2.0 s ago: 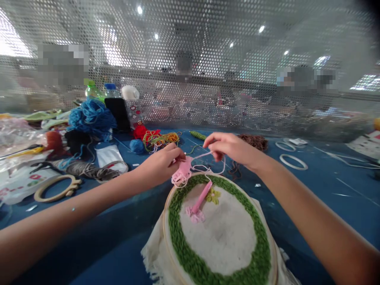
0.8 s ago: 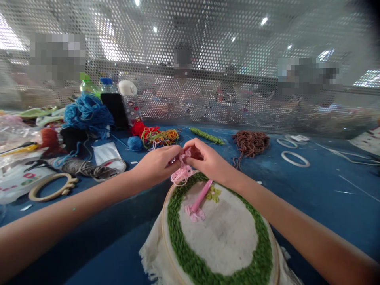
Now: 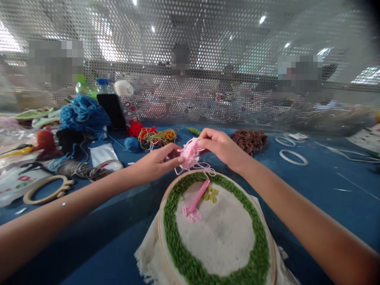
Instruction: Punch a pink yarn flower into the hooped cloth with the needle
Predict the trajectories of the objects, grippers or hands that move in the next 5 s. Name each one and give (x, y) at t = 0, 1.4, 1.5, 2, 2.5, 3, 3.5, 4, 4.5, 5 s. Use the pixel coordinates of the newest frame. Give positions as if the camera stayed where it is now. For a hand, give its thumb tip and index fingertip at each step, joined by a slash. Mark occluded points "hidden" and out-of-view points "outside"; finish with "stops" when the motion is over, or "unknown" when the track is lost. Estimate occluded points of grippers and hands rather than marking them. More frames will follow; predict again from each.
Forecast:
pink yarn bundle: (191, 154) (191, 150) (192, 149) (211, 137) (226, 128) (224, 124) (228, 142) (205, 161) (209, 166) (198, 169)
left hand: (183, 158)/(182, 157) (180, 169)/(184, 159) (184, 172)/(187, 157) (183, 153)/(182, 169) (179, 146)/(179, 154) (191, 165)/(201, 165) (151, 151)/(106, 176) unknown
right hand: (196, 143)/(202, 146) (196, 147)/(196, 140) (196, 147)/(196, 140) (213, 131)/(215, 130) (228, 118)/(227, 125) (221, 113)/(217, 116) (228, 126)/(225, 126) (204, 143)/(198, 144) (205, 136)/(200, 133) (200, 148)/(193, 147)

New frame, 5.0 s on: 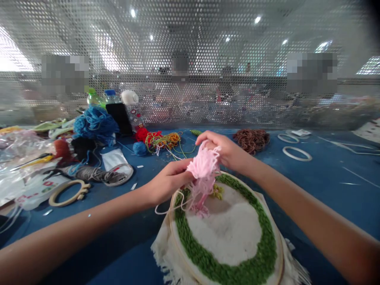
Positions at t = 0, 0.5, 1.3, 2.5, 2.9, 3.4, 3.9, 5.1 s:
pink yarn bundle: (204, 168) (200, 179) (198, 174) (196, 174) (195, 178) (197, 175) (195, 173) (196, 171)
left hand: (199, 176)/(197, 183) (185, 167)/(178, 176) (194, 162)/(191, 167) (181, 159)/(180, 169) (184, 157)/(185, 166) (191, 156)/(185, 165) (188, 158)/(187, 161) (190, 156)/(183, 169)
right hand: (205, 148)/(198, 148) (208, 167)/(200, 161) (195, 158)/(195, 158) (201, 152)/(196, 154) (190, 166)/(189, 164) (192, 159)/(192, 155) (189, 158)/(191, 153) (196, 152)/(199, 148)

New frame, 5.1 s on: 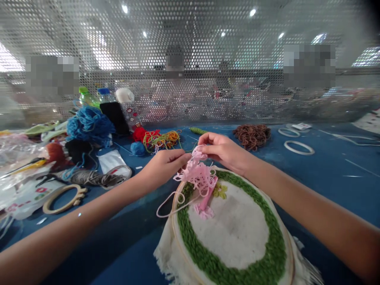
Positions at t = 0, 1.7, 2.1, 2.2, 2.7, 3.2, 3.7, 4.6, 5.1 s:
pink yarn bundle: (198, 171) (249, 148) stops
pink punch needle: (208, 194) (208, 194) (208, 194) (208, 194) (214, 190) (233, 177) (228, 182) (226, 188) (226, 177)
right hand: (196, 150)/(199, 146) (229, 193)/(224, 200) (216, 190)/(213, 197) (213, 185)/(211, 193) (204, 194)/(208, 207) (223, 176)/(222, 189) (215, 184)/(214, 195) (209, 195)/(212, 205) (218, 174)/(217, 188)

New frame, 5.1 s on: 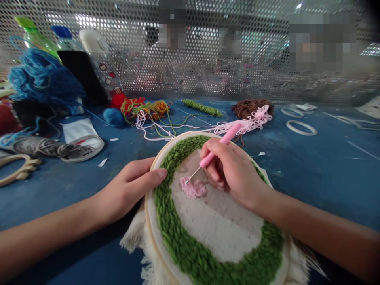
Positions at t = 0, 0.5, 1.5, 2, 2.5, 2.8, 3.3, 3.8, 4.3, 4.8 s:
pink punch needle: (218, 146) (211, 152) (206, 151) (226, 172) (219, 171) (233, 163) (237, 163) (223, 181) (243, 162) (212, 202)
embroidery hoop with cloth: (216, 212) (216, 214) (217, 212) (231, 201) (212, 233) (199, 257) (200, 253) (201, 259) (202, 256) (199, 257)
left hand: (174, 173)/(182, 165) (173, 174)/(182, 172) (171, 162)/(172, 173) (178, 193)/(174, 176) unknown
right hand: (207, 144)/(204, 161) (195, 154)/(195, 172) (183, 159)/(187, 178) (195, 174)/(198, 179) (192, 174)/(193, 182) (207, 162)/(207, 174) (212, 162)/(212, 172) (192, 181)/(193, 192) (216, 162)/(215, 172) (181, 195)/(184, 204)

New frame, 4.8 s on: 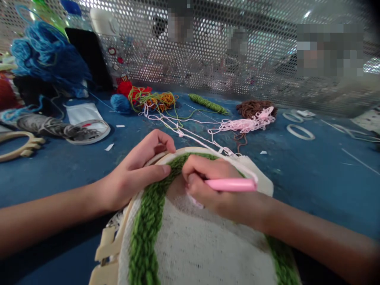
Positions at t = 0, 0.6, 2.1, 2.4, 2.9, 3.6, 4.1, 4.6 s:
pink punch needle: (224, 185) (244, 156) (241, 154) (219, 196) (227, 171) (215, 196) (235, 157) (233, 159)
embroidery hoop with cloth: (209, 234) (211, 237) (208, 236) (209, 237) (210, 240) (211, 239) (212, 238) (216, 239)
left hand: (176, 166)/(173, 155) (176, 165)/(173, 153) (172, 164)/(169, 161) (172, 163)/(168, 162) (171, 163)/(167, 163) stops
right hand: (193, 179)/(196, 187) (216, 157)/(218, 168) (213, 156)/(215, 164) (186, 182)/(187, 186) (192, 168)/(193, 177) (184, 183)/(185, 189) (208, 157)/(208, 168) (206, 159)/(206, 172)

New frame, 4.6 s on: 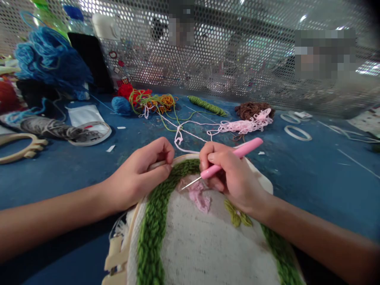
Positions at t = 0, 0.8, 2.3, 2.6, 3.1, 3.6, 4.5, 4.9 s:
pink punch needle: (230, 159) (228, 175) (240, 158) (235, 173) (241, 157) (229, 162) (236, 158) (235, 157)
right hand: (204, 160)/(205, 172) (196, 181)/(199, 192) (215, 158)/(218, 170) (202, 172)/(206, 184) (217, 156)/(219, 166) (201, 167)/(204, 179) (208, 157)/(209, 169) (208, 157)/(208, 168)

